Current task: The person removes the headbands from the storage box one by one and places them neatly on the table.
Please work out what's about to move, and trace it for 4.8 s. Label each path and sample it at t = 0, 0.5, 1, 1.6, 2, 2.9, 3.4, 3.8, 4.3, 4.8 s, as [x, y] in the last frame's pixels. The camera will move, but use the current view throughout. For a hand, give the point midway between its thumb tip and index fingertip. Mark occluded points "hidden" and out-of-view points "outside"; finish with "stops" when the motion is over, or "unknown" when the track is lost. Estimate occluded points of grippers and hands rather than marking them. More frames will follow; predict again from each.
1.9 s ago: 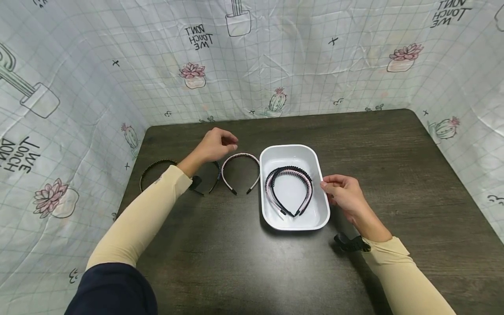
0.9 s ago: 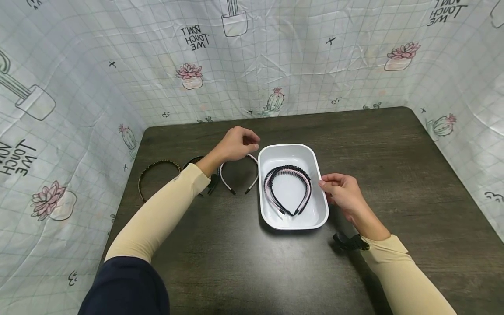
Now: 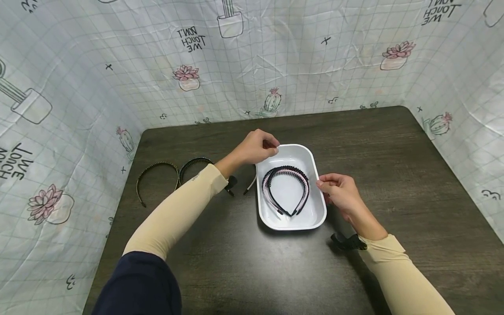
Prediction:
left hand: [286, 149] [297, 151] [305, 153] [310, 160] [311, 162] [311, 166] [308, 170] [304, 171] stops

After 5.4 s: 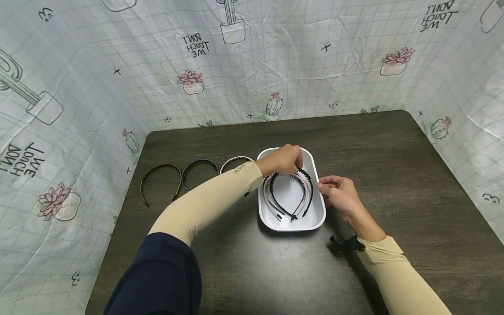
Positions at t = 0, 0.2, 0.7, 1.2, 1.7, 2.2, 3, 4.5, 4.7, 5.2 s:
black wavy headband: [291, 191] [291, 190] [288, 188] [288, 186] [289, 189] [289, 191] [284, 188] [264, 185] [261, 185] [251, 187]
left hand: [307, 169] [306, 169] [303, 166] [304, 164] [306, 167] [307, 168] [303, 165] [281, 162] [279, 162] [269, 164]

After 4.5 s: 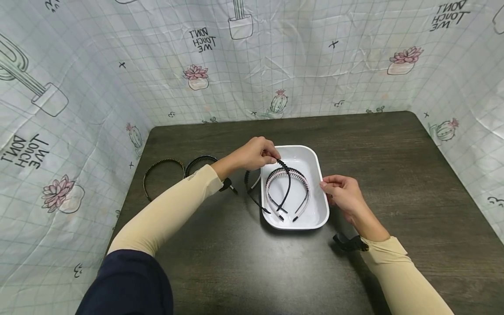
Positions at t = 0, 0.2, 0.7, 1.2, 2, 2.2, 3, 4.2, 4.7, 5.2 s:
black wavy headband: [268, 183] [265, 183] [255, 185] [248, 189] [239, 202] [237, 203] [239, 212] [239, 219] stops
left hand: [286, 160] [284, 160] [274, 162] [266, 167] [257, 178] [257, 179] [260, 189] [259, 196] stops

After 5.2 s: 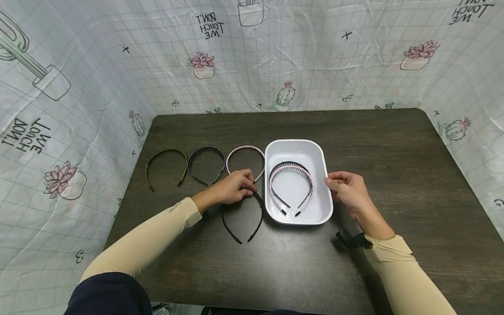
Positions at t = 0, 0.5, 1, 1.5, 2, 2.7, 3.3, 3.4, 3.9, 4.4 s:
left hand: [263, 193] [263, 192] [263, 192] [264, 180] [270, 168] [288, 160] [297, 159] [298, 159] [304, 159] [310, 160]

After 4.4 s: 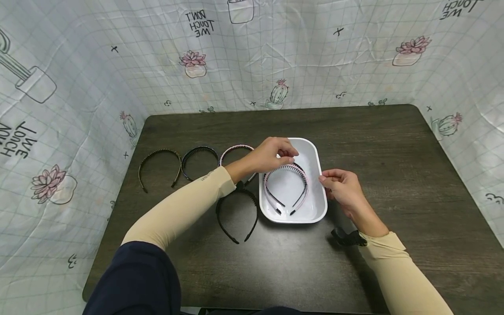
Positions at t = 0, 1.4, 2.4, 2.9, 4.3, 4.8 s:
left hand: [304, 158] [308, 166] [305, 170] [304, 170] [304, 166] [305, 162]

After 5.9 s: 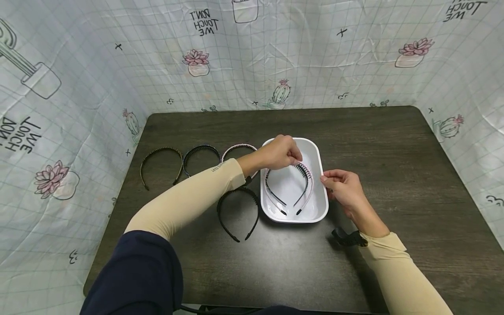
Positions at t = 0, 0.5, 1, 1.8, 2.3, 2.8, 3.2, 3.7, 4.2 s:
pink toothed headband: [289, 186] [282, 187] [273, 186] [253, 185] [244, 186] [235, 188] [229, 190] [221, 193] [212, 198]
left hand: [307, 162] [302, 162] [293, 162] [271, 161] [263, 163] [253, 165] [246, 167] [240, 172] [231, 176]

